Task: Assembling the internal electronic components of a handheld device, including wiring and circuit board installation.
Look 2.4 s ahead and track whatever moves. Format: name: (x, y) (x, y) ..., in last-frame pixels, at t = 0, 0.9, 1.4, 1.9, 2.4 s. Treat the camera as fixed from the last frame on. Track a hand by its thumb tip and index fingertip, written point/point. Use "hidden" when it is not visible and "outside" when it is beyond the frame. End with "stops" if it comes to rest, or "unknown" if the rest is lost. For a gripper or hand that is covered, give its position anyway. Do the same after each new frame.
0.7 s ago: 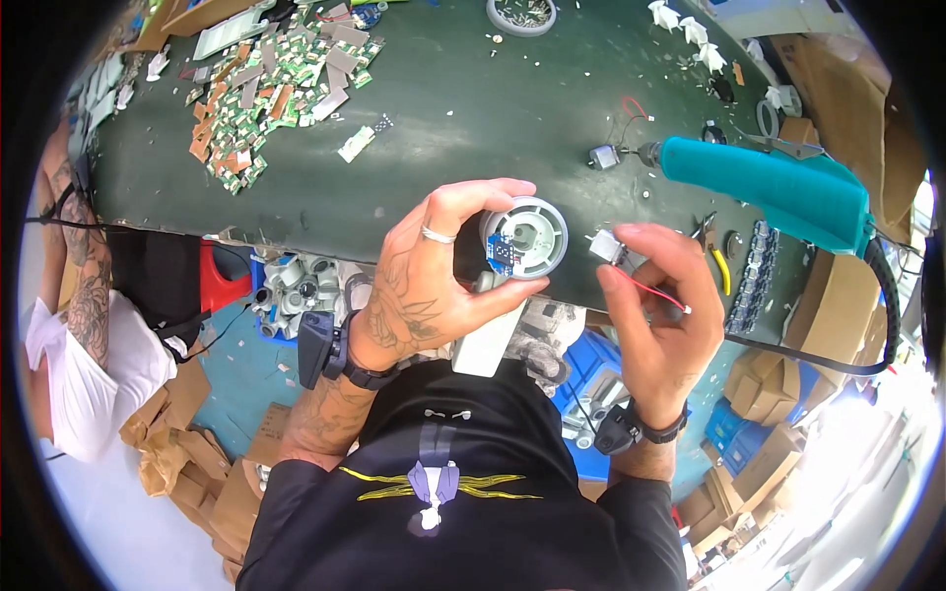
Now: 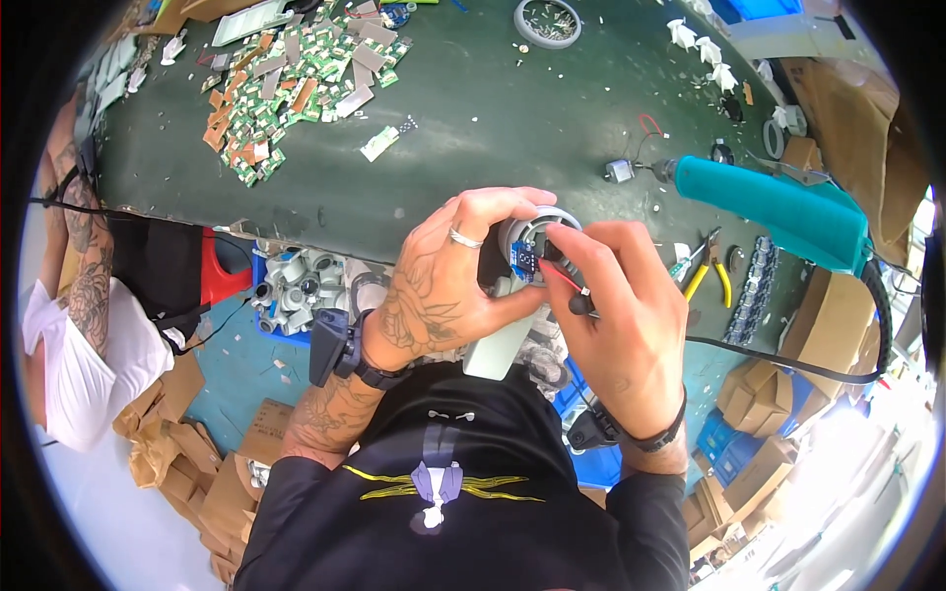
white and gray handheld fan housing: (529, 269) (530, 268) (530, 270) (511, 256) (423, 266)
black-handled screwdriver: (582, 303) (588, 327) (628, 339) (670, 353) (569, 279)
left hand: (540, 281)/(526, 206) (542, 278)/(527, 209) (546, 277)/(526, 208) (515, 265)/(528, 232) (371, 273)/(313, 117)
right hand: (553, 275)/(554, 235) (557, 291)/(556, 255) (542, 301)/(553, 255) (678, 347)/(663, 297) (558, 268)/(539, 252)

